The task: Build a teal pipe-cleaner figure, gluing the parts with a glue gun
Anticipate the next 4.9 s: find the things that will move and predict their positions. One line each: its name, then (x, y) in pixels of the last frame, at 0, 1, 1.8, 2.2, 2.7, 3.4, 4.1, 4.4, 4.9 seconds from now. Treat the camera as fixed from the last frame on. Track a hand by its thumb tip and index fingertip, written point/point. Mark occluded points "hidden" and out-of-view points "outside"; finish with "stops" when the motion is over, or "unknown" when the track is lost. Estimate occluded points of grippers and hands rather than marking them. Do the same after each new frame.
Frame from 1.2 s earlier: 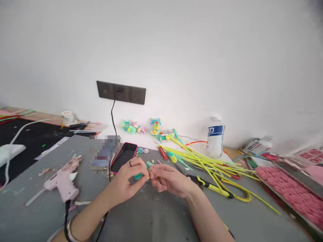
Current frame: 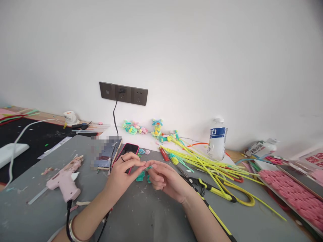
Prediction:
folded teal pipe-cleaner piece: (141, 177) (141, 177) (139, 177) (143, 171) (147, 165) (146, 168) (144, 164) stops
left hand: (142, 165)/(144, 168) (143, 166)/(142, 174) (144, 178)/(139, 177) (147, 173)/(146, 160) (146, 165)/(144, 157) (145, 165)/(145, 165) (143, 164)/(143, 164) stops
right hand: (152, 164)/(148, 168) (162, 158)/(152, 158) (170, 153)/(173, 165) (150, 163)/(152, 165) (147, 167)/(149, 164) (148, 165)/(149, 166) (157, 162)/(156, 162) (94, 206)/(89, 207) (65, 190)/(77, 165)

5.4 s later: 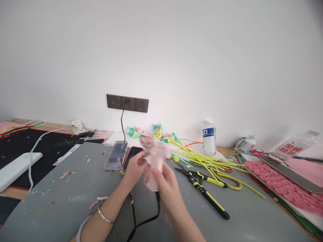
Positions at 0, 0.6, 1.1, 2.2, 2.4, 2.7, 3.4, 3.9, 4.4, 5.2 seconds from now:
pink hot glue gun: (156, 155) (181, 180) (175, 178) (174, 180) (172, 179) (187, 180) (187, 173) (182, 173) (177, 174) (179, 154)
folded teal pipe-cleaner piece: (153, 159) (151, 158) (153, 159) (153, 160) (152, 159) (152, 157) (156, 162) (156, 164) (154, 162) (156, 167)
right hand: (148, 165)/(144, 167) (176, 186)/(166, 187) (170, 186)/(162, 188) (165, 188)/(161, 196) (164, 190)/(165, 202) (181, 186)/(168, 183) (182, 178)/(172, 173) (177, 179)/(169, 180) (171, 182)/(167, 186) (170, 162)/(165, 156)

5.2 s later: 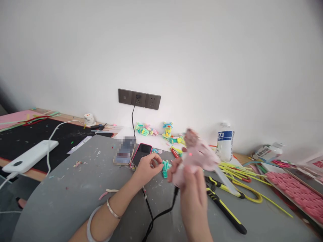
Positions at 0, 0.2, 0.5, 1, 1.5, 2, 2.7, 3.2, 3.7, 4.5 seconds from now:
pink hot glue gun: (196, 156) (115, 137) (86, 170) (91, 173) stops
folded teal pipe-cleaner piece: (166, 165) (167, 168) (167, 169) (162, 157) (165, 158) (168, 161) stops
left hand: (163, 164)/(161, 164) (163, 168)/(162, 168) (165, 169)/(162, 168) (163, 156)/(158, 158) (163, 158)/(160, 159) (164, 163)/(164, 161) (166, 163)/(168, 161) (165, 164)/(167, 163) (164, 163)/(166, 164) (164, 162)/(163, 164)
right hand: (186, 164)/(179, 156) (115, 154)/(125, 134) (91, 184)/(93, 158) (162, 159)/(162, 154) (168, 161)/(168, 157) (171, 161)/(171, 161) (170, 162)/(169, 162) (170, 163)/(169, 163) (169, 162)/(169, 161) (170, 159)/(170, 161)

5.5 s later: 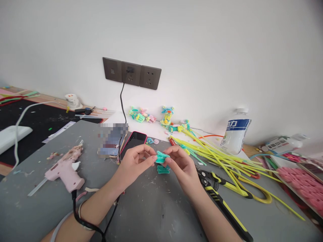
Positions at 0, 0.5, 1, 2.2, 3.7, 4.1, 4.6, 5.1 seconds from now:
folded teal pipe-cleaner piece: (161, 157) (162, 158) (162, 157) (160, 155) (159, 155) (159, 156) (156, 151) (149, 142)
left hand: (157, 156)/(155, 158) (158, 156)/(156, 158) (158, 156)/(156, 159) (157, 154)/(154, 157) (157, 152)/(152, 155) (157, 153)/(152, 155) (155, 150)/(150, 152) (146, 142)/(142, 144)
right hand: (167, 156)/(165, 155) (166, 156)/(165, 154) (163, 159)/(163, 161) (163, 156)/(163, 158) (167, 154)/(165, 151) (167, 154)/(164, 152) (194, 143)/(173, 149) (192, 143)/(173, 151)

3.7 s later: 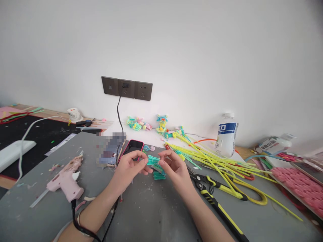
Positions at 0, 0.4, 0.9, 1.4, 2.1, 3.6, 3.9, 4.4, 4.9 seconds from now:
folded teal pipe-cleaner piece: (153, 161) (153, 162) (150, 157) (143, 149) (144, 150) (156, 164) (155, 163) (152, 157) (151, 157)
left hand: (151, 158)/(147, 161) (151, 159)/(147, 162) (149, 156)/(145, 159) (140, 149)/(137, 152) (141, 149)/(140, 151) (151, 162)/(150, 165) (150, 160)/(149, 164) (147, 156)/(146, 160) (147, 156)/(146, 160)
right hand: (160, 159)/(159, 157) (159, 160)/(158, 158) (182, 148)/(166, 154) (181, 148)/(167, 157) (182, 147)/(168, 156) (155, 163)/(157, 165) (163, 156)/(162, 158) (183, 149)/(170, 159) (178, 148)/(173, 156)

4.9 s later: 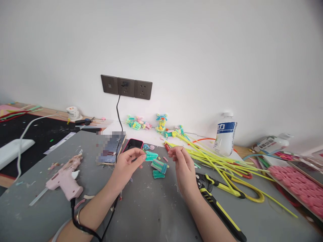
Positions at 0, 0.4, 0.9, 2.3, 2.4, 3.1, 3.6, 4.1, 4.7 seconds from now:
folded teal pipe-cleaner piece: (151, 156) (155, 163) (154, 164) (154, 167) (154, 167) (153, 167) (154, 164) stops
left hand: (147, 155)/(146, 159) (150, 161)/(149, 165) (151, 162)/(150, 165) (152, 163)/(150, 167) (152, 163)/(150, 167) (152, 162)/(150, 167) (153, 165)/(145, 162) (152, 162)/(141, 162) (152, 162)/(139, 164)
right hand: (177, 147)/(172, 155) (163, 153)/(161, 155) (156, 160)/(154, 160) (157, 164)/(153, 164) (157, 164)/(153, 164) (157, 166)/(153, 165) (157, 162)/(154, 162) stops

